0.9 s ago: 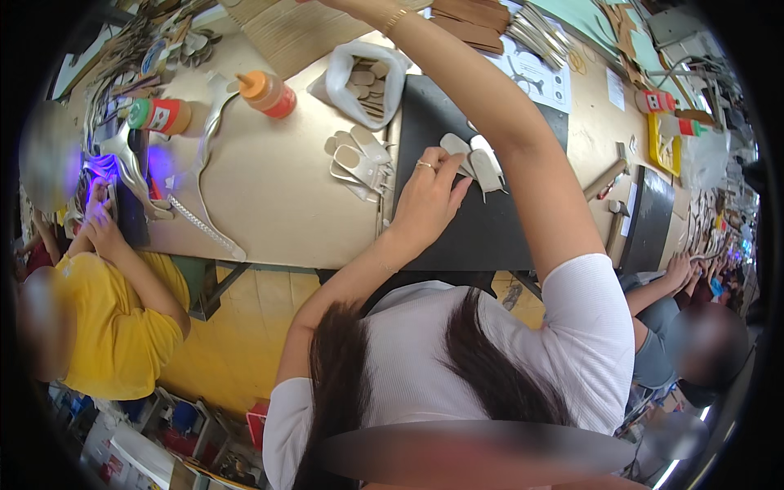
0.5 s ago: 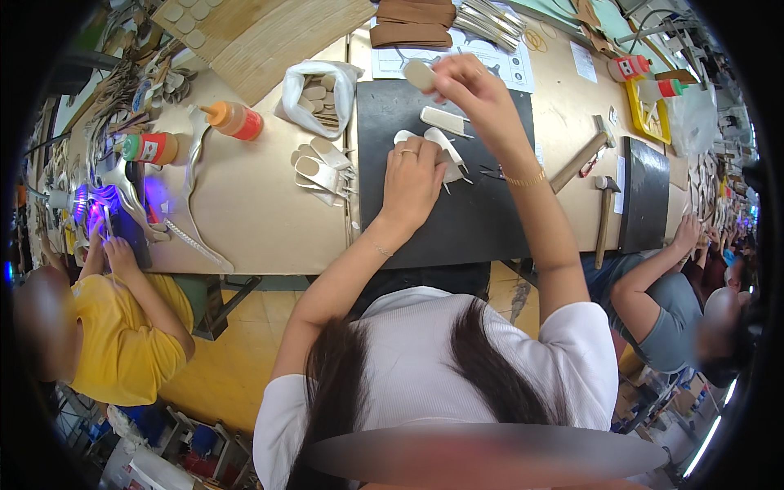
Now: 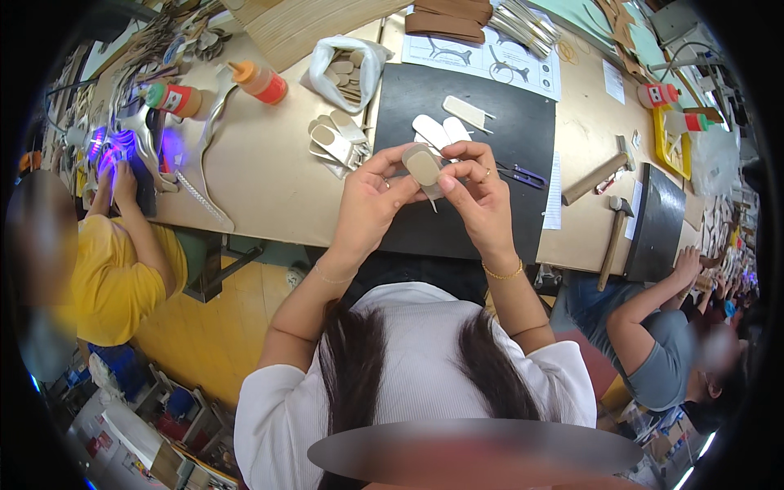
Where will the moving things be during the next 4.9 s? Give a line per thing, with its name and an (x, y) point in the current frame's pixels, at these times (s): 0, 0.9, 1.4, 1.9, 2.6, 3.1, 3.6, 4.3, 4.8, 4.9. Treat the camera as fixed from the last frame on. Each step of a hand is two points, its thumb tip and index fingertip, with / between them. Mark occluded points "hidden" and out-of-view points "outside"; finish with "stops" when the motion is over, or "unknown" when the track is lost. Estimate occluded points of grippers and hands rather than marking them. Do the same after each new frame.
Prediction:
tan oval pad: (421, 167) (418, 174) (416, 175) (381, 164) (328, 125) stops
cream leather tab with prongs: (426, 178) (425, 185) (423, 187) (392, 172) (340, 134) stops
tan oval pad: hidden hidden hidden hidden hidden hidden (411, 9) (513, 111) (411, 170) (408, 175)
cream leather tab with prongs: (466, 111) (466, 111) (466, 111) (466, 111) (466, 111) (466, 111) (466, 111) (459, 97) (415, 175) (411, 180)
left hand: (420, 172)/(420, 147) (414, 184)/(420, 158) (411, 182)/(418, 159) (374, 167)/(376, 150) (282, 117)/(247, 105) outside outside (439, 106)/(438, 97) (403, 176)/(398, 145) (399, 183)/(398, 151)
right hand: (439, 182)/(438, 179) (435, 189)/(437, 183) (432, 190)/(437, 185) (406, 163)/(426, 148) (241, 12)/outside (243, 2)/(245, 0) (422, 11)/(424, 14) (528, 121)/(519, 122) (431, 177)/(431, 174) (427, 183)/(428, 178)

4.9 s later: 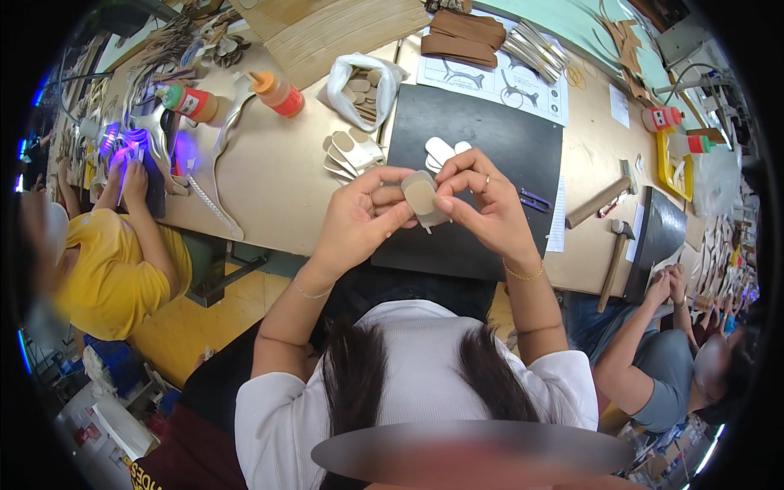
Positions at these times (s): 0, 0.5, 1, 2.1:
tan oval pad: (420, 196) (416, 197) (412, 194) (359, 152)
cream leather tab with prongs: (424, 201) (420, 206) (417, 205) (366, 164)
left hand: (412, 203)/(412, 172) (405, 216)/(411, 180) (407, 206)/(409, 177) (369, 173)/(345, 136)
right hand: (439, 205)/(440, 200) (435, 204)/(438, 197) (431, 202)/(437, 194) (369, 139)/(379, 111)

